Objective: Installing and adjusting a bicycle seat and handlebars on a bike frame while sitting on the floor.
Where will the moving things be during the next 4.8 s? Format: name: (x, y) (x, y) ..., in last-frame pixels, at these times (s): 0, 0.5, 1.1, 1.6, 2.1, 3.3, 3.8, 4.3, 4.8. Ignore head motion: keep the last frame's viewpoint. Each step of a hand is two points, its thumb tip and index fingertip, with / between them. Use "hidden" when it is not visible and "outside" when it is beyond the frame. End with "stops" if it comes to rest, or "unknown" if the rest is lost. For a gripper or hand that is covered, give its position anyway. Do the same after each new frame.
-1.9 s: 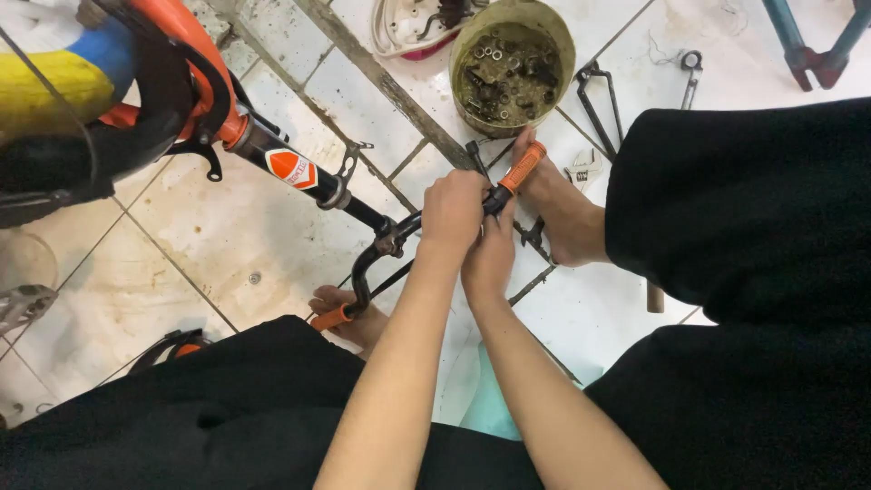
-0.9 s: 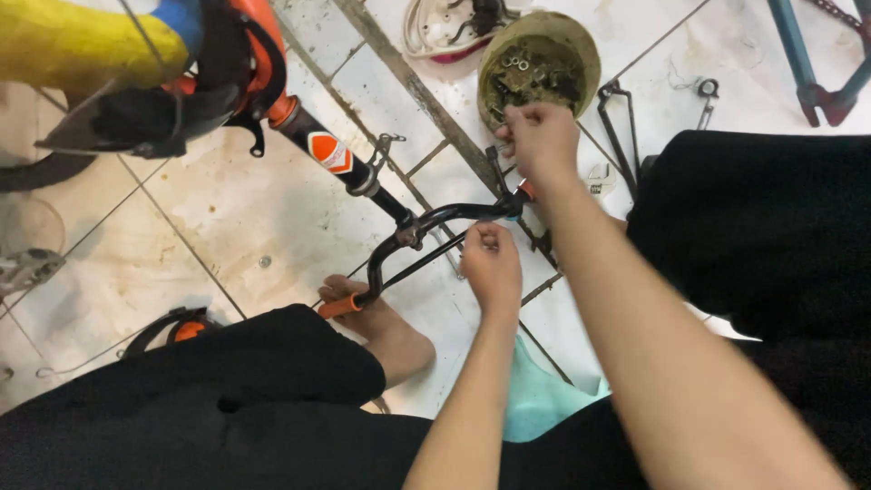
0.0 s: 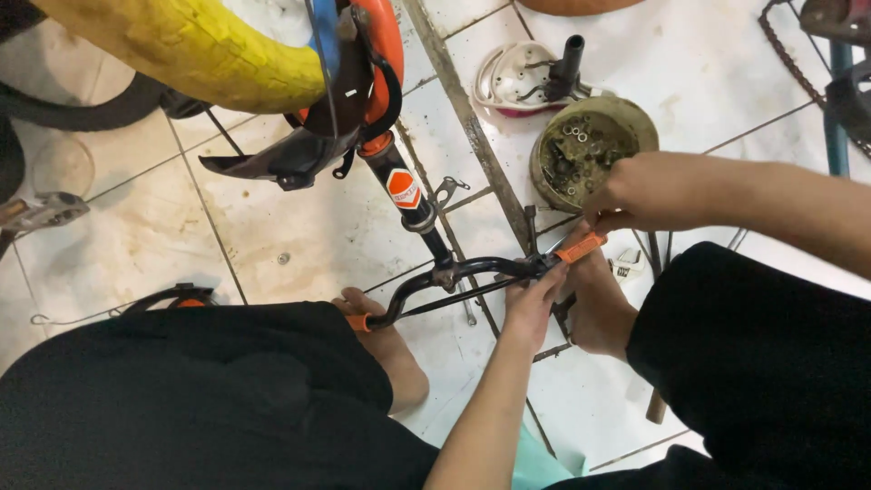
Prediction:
right hand: (608, 232)/(598, 230) (558, 257)/(551, 251) (548, 256)/(545, 256) (553, 256)/(557, 258) (556, 257)/(555, 258) (540, 265)/(549, 261) (550, 254)/(547, 260) (557, 254)/(552, 257) (529, 254)/(562, 265)

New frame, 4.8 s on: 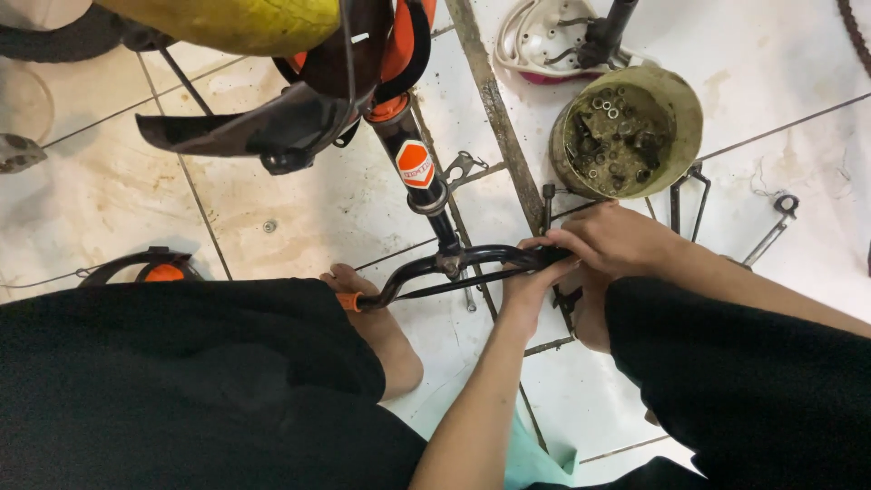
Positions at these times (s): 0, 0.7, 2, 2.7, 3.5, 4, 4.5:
right hand: (548, 236)/(581, 250) (576, 245)/(570, 244) (572, 248)/(566, 245) (572, 252)/(572, 238) (581, 246)/(565, 239) (565, 247)/(573, 243) (584, 268)/(583, 258)

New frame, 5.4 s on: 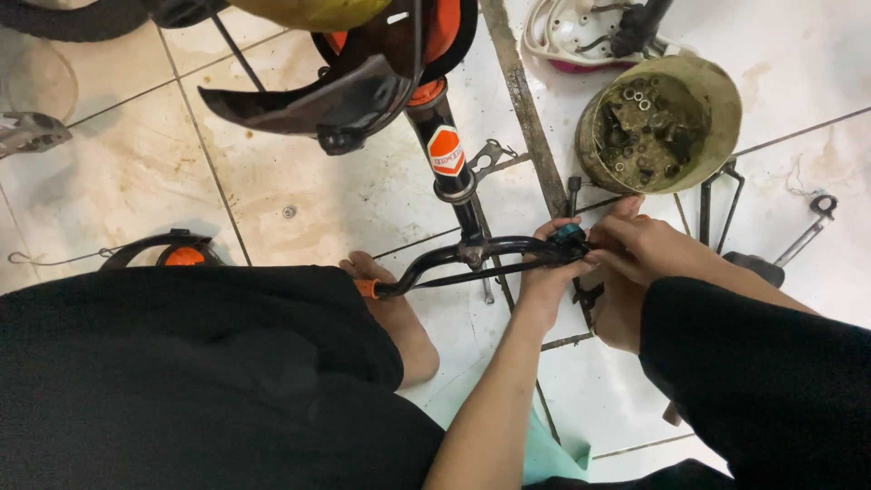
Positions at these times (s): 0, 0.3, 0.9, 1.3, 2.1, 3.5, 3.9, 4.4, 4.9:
left hand: (597, 267)/(570, 224) (597, 267)/(568, 225) (594, 267)/(568, 224) (593, 268)/(567, 223) (582, 275)/(569, 285) (602, 264)/(549, 228) (598, 262)/(567, 224) stops
right hand: (591, 260)/(601, 247) (587, 261)/(587, 254) (586, 259)/(586, 252) (582, 262)/(589, 250) (585, 258)/(584, 239) (585, 253)/(583, 237) (590, 255)/(589, 241) stops

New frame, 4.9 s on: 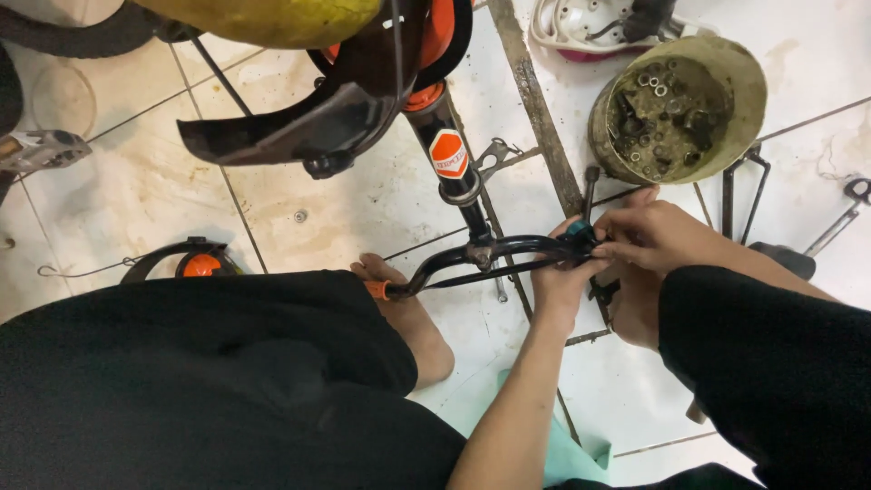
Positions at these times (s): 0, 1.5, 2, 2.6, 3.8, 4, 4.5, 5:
teal and black bicycle bell: (580, 235) (588, 246) (585, 249) stops
small metal hex key: hidden hidden (687, 212) (617, 232) (602, 236) (604, 233) (598, 225) (601, 225)
left hand: (612, 263)/(580, 221) (611, 258)/(587, 235) (606, 254)/(588, 237) stops
right hand: (604, 255)/(603, 240) (650, 205)/(625, 181) (703, 206)/(699, 204) (629, 238)/(628, 220) (615, 239)/(621, 220) (617, 240)/(620, 219) (605, 240)/(616, 228) (597, 222)/(628, 223)

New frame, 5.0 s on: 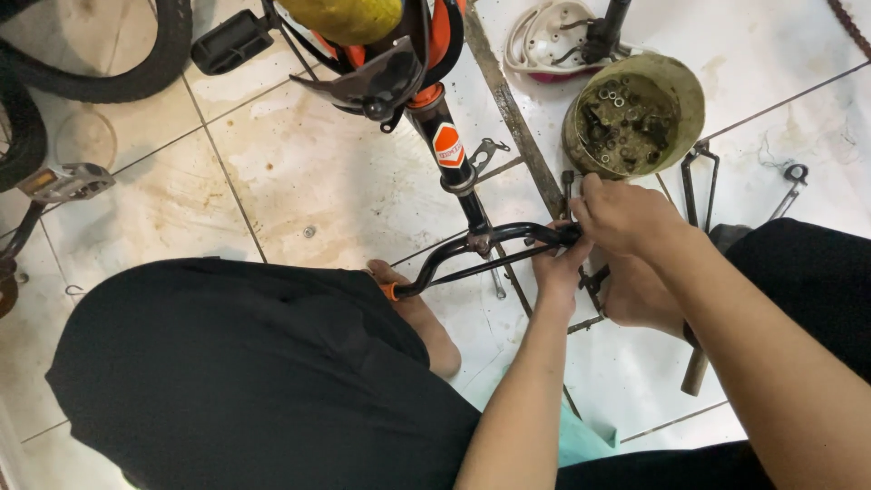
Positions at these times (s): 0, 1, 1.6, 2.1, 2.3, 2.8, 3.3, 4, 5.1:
right hand: (576, 204)/(602, 204) (589, 213)/(608, 233) (581, 204)/(594, 195) (574, 198)/(583, 195) (572, 201)/(583, 192) (574, 199)/(586, 191) (574, 196)/(580, 193) (579, 194)/(575, 184) (578, 188)/(584, 189)

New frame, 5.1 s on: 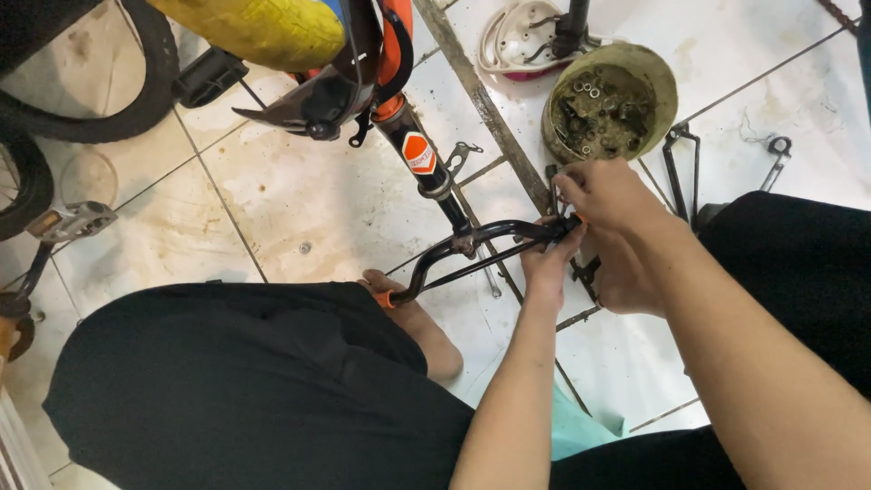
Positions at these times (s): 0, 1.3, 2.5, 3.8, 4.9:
right hand: (554, 184)/(563, 184) (568, 178)/(564, 177) (552, 167)/(575, 198) (556, 180)/(563, 176) (558, 184)/(567, 188)

